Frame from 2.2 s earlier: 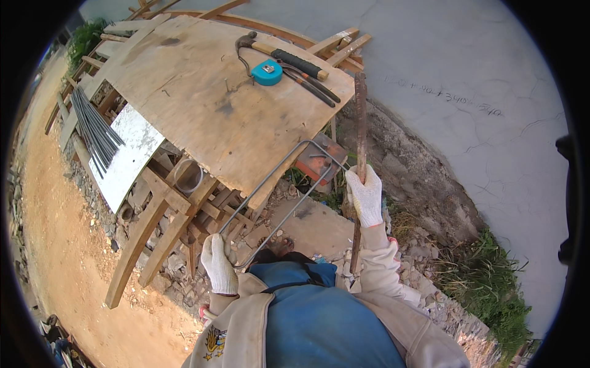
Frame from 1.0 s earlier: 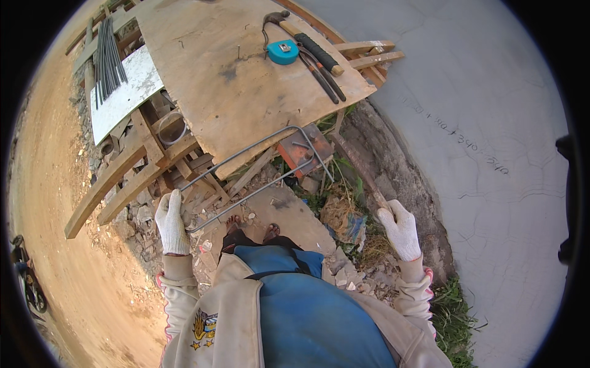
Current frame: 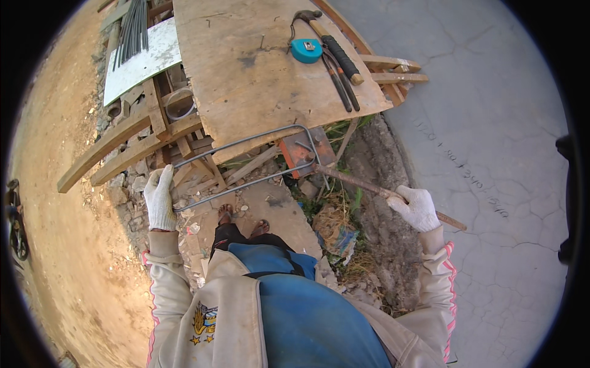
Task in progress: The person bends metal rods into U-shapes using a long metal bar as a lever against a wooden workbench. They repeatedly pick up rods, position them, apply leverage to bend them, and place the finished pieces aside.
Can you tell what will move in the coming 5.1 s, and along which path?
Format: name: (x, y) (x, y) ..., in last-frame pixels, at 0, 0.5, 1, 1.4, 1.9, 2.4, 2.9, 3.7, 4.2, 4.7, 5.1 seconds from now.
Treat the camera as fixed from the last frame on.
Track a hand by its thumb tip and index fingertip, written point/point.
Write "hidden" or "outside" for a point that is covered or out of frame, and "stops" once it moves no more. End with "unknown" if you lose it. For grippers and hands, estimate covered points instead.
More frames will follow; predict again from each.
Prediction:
rusty metal bending bar: (387, 194) (386, 193) (382, 196) (328, 234) (341, 227) (344, 218) (336, 227) (345, 218) (347, 226) (339, 229) (335, 228)
left hand: (166, 166)/(169, 174) (167, 165)/(170, 172) (169, 163)/(171, 171) (168, 158)/(172, 159) (163, 162)/(172, 175) (172, 156)/(178, 167) (173, 146)/(177, 155) (171, 165)/(169, 181) (173, 153)/(176, 167) stops
right hand: (387, 201)/(399, 201) (385, 199)/(397, 198) (382, 202)/(393, 204) (327, 242)/(337, 251) (338, 242)/(347, 248) (344, 238)/(352, 243) (336, 249)/(343, 252) (344, 242)/(349, 247) (347, 246)/(352, 249) (338, 248)/(345, 252) (334, 249)/(341, 253)

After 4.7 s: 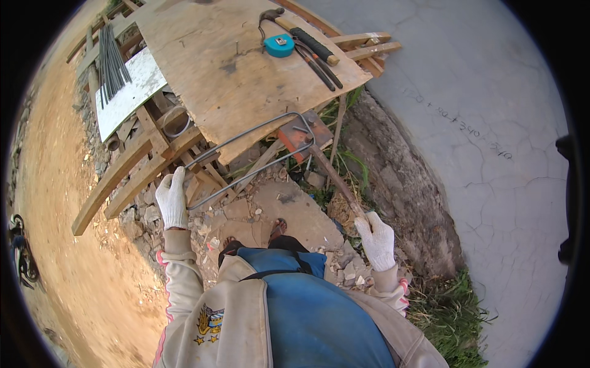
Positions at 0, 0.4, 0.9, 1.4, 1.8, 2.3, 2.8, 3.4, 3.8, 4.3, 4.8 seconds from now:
rusty metal bending bar: (353, 202) (348, 203) (355, 210) (370, 214) (363, 216) (322, 242) (294, 247) (291, 242) (263, 254) (251, 246) (265, 252)
left hand: (180, 168)/(185, 178) (182, 168)/(186, 178) (184, 160)/(189, 171) (193, 156)/(199, 170) (191, 153)/(196, 167) (197, 159)/(201, 174) (210, 166)/(212, 181) (210, 159)/(214, 174) (209, 154)/(212, 169) (212, 158)/(216, 174) (214, 159)/(218, 174)
right hand: (356, 221)/(364, 224) (352, 222)/(360, 226) (371, 256)/(378, 259) (385, 275)/(388, 283) (377, 281)/(383, 289) (306, 313)/(311, 327) (254, 323)/(263, 322) (255, 319)/(262, 313) (234, 326)/(232, 320) (214, 312)/(210, 311) (230, 327)/(234, 318)

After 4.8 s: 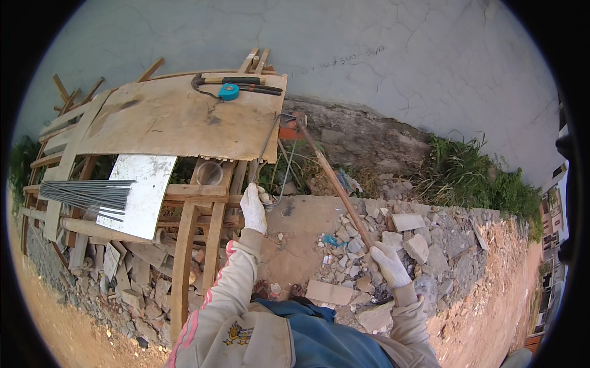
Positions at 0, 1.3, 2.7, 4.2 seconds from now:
rusty metal bending bar: (337, 187) (324, 195) (383, 243) (336, 295)
rectangular bent rod loop: (277, 161) (276, 158) (303, 216) (316, 258)
left hand: (250, 184)/(261, 191) (250, 183)/(260, 190) (267, 253)/(273, 251) (271, 280)/(284, 282)
right hand: (371, 248)/(364, 251) (339, 259)/(339, 267) (364, 253)/(365, 254) (344, 314)/(346, 315)

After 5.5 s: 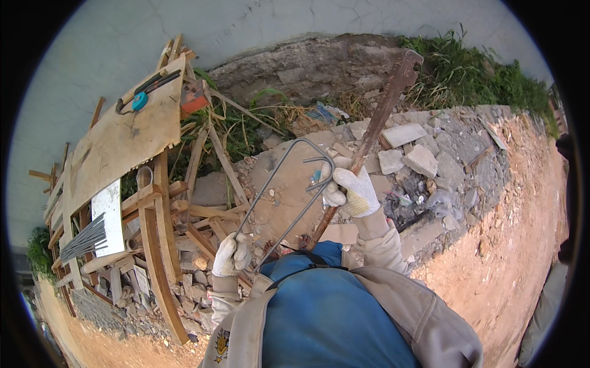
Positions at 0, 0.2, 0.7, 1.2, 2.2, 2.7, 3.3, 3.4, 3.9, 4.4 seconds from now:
rusty metal bending bar: (359, 161) (363, 162) (355, 159) (336, 182) (331, 207) (325, 214) (312, 190) (310, 186) (298, 164) (196, 120)
rectangular bent rod loop: (285, 201) (285, 199) (280, 203) (267, 252) hidden hidden hidden hidden hidden hidden
left hand: (229, 242)/(242, 239) (227, 240)/(240, 238) (224, 244)/(240, 240) (256, 272)/(263, 270) (264, 312)/(267, 308) (244, 260)/(248, 256) (94, 243)/(95, 247) (97, 249)/(99, 253) (87, 255)/(88, 254) (134, 171)/(138, 169)
right hand: (334, 173)/(326, 173) (334, 171)/(329, 172) (335, 167)/(329, 170) (339, 199)/(342, 199) (351, 215)/(352, 211) (341, 216)/(345, 212) (306, 184)/(311, 181) (303, 181)/(308, 179) (304, 182)/(308, 181) (198, 142)/(197, 134)

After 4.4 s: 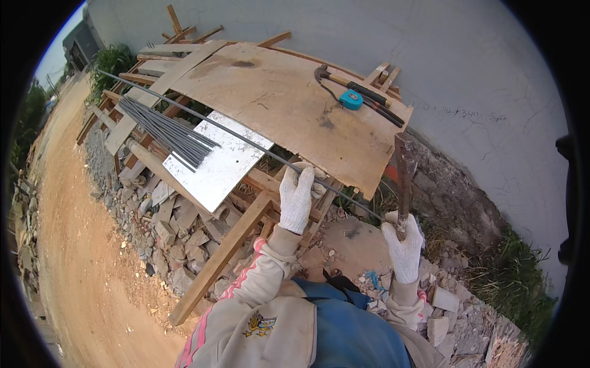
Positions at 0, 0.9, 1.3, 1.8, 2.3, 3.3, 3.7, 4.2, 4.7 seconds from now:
rusty metal bending bar: (403, 207) (458, 233) (457, 223) (453, 222) (446, 212) (445, 181) (441, 172) (437, 173) (430, 178)
thin steel rod: (249, 142) (404, 169) (387, 158) (387, 153) (387, 157) (398, 174) (396, 172) (395, 171) (396, 176)
left hand: (309, 169)/(311, 168) (422, 203)/(416, 199) (398, 167)/(391, 160) (366, 135)/(360, 128) (359, 130)/(350, 122) (365, 132)/(352, 121) unknown
right hand: (387, 225)/(391, 215) (451, 236)/(452, 237) (450, 226)/(452, 228) (448, 225)/(449, 226) (442, 222)/(444, 222) (449, 189)/(449, 185) (441, 177)/(447, 173) (436, 179)/(441, 173) (466, 172)/(472, 172)

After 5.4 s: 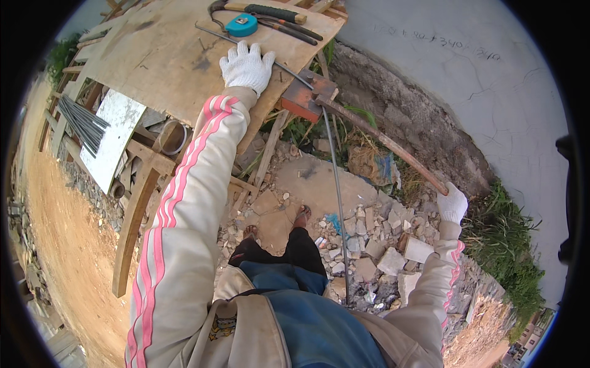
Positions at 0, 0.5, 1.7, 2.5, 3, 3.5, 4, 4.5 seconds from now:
rusty metal bending bar: (392, 145) (397, 145) (361, 187) (359, 189) (334, 201) (358, 194) (449, 186) (491, 67)
thin steel rod: (324, 109) (333, 106) (297, 120) (306, 114) (291, 117) (308, 110) outside outside
left hand: (271, 55)/(255, 47) (295, 149)/(292, 141) (207, 226)/(210, 216) (208, 232)/(210, 222) (183, 194)/(187, 183) (218, 210)/(222, 201) (147, 236)/(144, 226) (117, 271)/(121, 263)
right hand: (439, 188)/(444, 191) (441, 195)/(444, 196) (363, 266)/(373, 270) (362, 266)/(368, 269) (323, 276)/(330, 280) (354, 268)/(367, 274) (367, 242)/(370, 245) (412, 171)/(421, 153)

